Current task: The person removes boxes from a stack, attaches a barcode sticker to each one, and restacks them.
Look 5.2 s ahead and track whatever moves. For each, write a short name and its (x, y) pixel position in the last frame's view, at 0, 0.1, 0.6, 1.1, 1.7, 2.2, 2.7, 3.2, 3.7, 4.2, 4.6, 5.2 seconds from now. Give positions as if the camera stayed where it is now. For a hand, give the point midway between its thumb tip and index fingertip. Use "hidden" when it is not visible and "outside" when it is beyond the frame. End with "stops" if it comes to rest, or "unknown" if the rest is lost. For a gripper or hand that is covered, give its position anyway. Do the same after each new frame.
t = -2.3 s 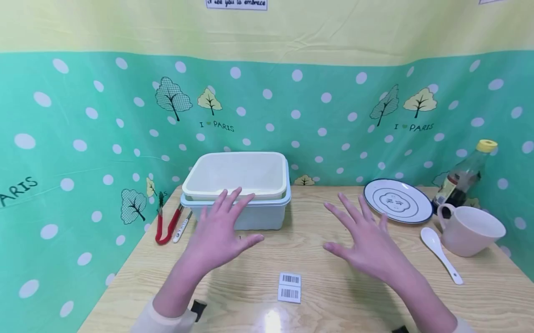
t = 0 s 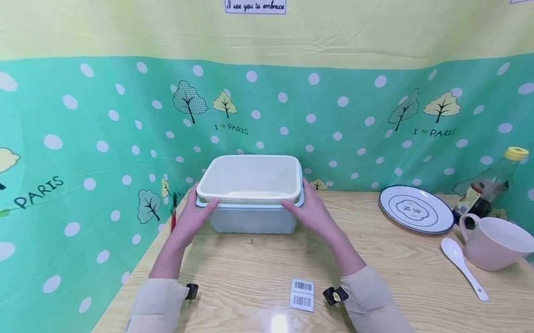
white plastic box: (250, 179) (250, 179) (250, 180) (250, 174) (248, 170) (253, 164) (283, 162) (329, 164) (373, 172) (392, 183) (377, 188) (364, 199)
left hand: (202, 190) (202, 190) (201, 187) (197, 178) (187, 170) (183, 167) (212, 162) (255, 159) (297, 161) (320, 170) (310, 175) (307, 184)
right hand: (288, 187) (288, 186) (288, 184) (295, 175) (301, 166) (313, 161) (345, 162) (395, 168) (446, 179) (466, 190) (441, 193) (423, 200)

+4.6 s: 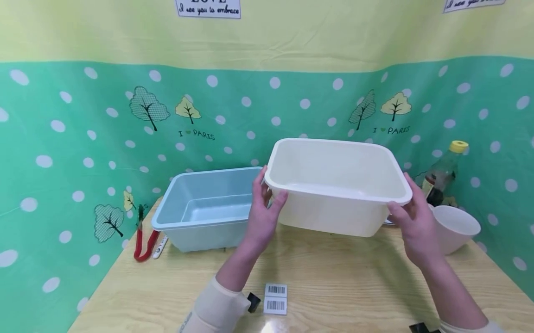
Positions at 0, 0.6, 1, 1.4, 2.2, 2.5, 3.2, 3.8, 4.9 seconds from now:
white plastic box: (336, 187) (327, 198) (325, 203) (322, 207) (317, 207) stops
left hand: (274, 178) (272, 187) (274, 197) (274, 201) (271, 200) (267, 212) (249, 231) (252, 260) (262, 285)
right hand: (395, 188) (380, 195) (376, 199) (372, 204) (371, 206) (387, 198) (319, 231) (286, 265) (282, 280)

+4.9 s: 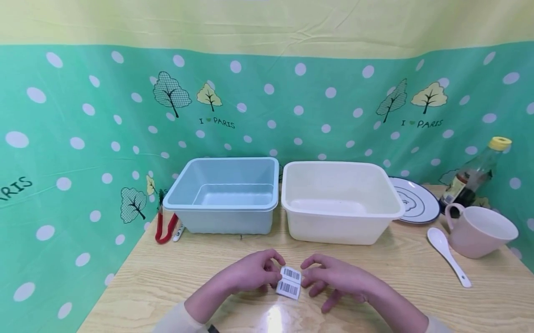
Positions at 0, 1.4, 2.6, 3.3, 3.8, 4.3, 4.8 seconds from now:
barcode sticker: (291, 275) (295, 268) (302, 262) (308, 251) (311, 251) (299, 287) (306, 294)
barcode sticker: (289, 289) (295, 280) (296, 278) (292, 271) (285, 281) stops
pale blue sticker backing paper: (290, 282) (295, 276) (297, 269) (294, 259) (287, 271) (291, 274) (291, 274)
left hand: (280, 277) (293, 271) (290, 264) (281, 260) (277, 262) (296, 275) (300, 286)
right hand: (301, 274) (292, 271) (302, 263) (315, 250) (319, 249) (305, 281) (300, 288)

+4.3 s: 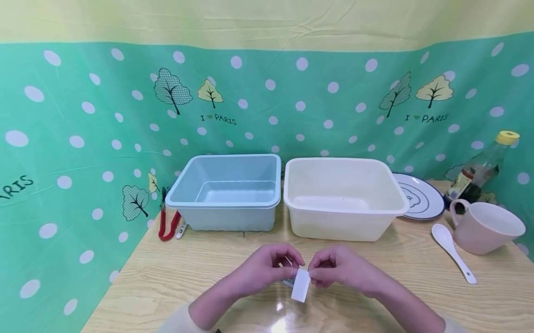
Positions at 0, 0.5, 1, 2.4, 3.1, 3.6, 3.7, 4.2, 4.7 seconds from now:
barcode sticker: (301, 285) (308, 291) (300, 253) (329, 230) (329, 226) (327, 225) stops
left hand: (298, 273) (302, 284) (288, 253) (321, 234) stops
right hand: (308, 279) (302, 286) (309, 252) (335, 237) (338, 234) (332, 235) stops

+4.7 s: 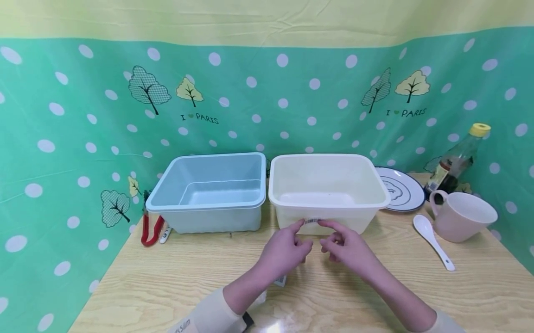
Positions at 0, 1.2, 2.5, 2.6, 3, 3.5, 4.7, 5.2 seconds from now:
barcode sticker: (280, 281) (280, 281) (280, 281) (280, 281) (274, 277) (281, 264) (283, 265) (279, 263)
pale blue sticker backing paper: (282, 277) (282, 277) (282, 277) (282, 277) (273, 268) (279, 255) stops
left hand: (304, 232) (296, 234) (261, 255) (262, 257) (268, 263) (273, 249) (277, 254) (277, 255)
right hand: (318, 233) (316, 236) (286, 254) (286, 256) (285, 259) (286, 247) (275, 270) (277, 273)

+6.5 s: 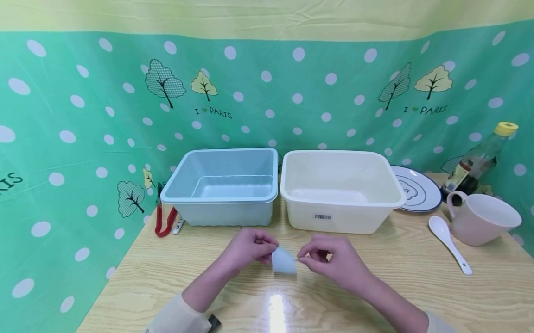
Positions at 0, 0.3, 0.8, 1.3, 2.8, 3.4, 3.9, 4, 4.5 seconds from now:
barcode sticker: (297, 260) (298, 261) (297, 263) (296, 264) (281, 235) (259, 224) (245, 220) (243, 219) (240, 216)
left hand: (274, 250) (272, 257) (282, 253) (292, 268) (267, 238) (249, 232) (234, 230) stops
right hand: (297, 262) (297, 263) (296, 264) (295, 266) (287, 241) (265, 232) (250, 229) (247, 228) (244, 225)

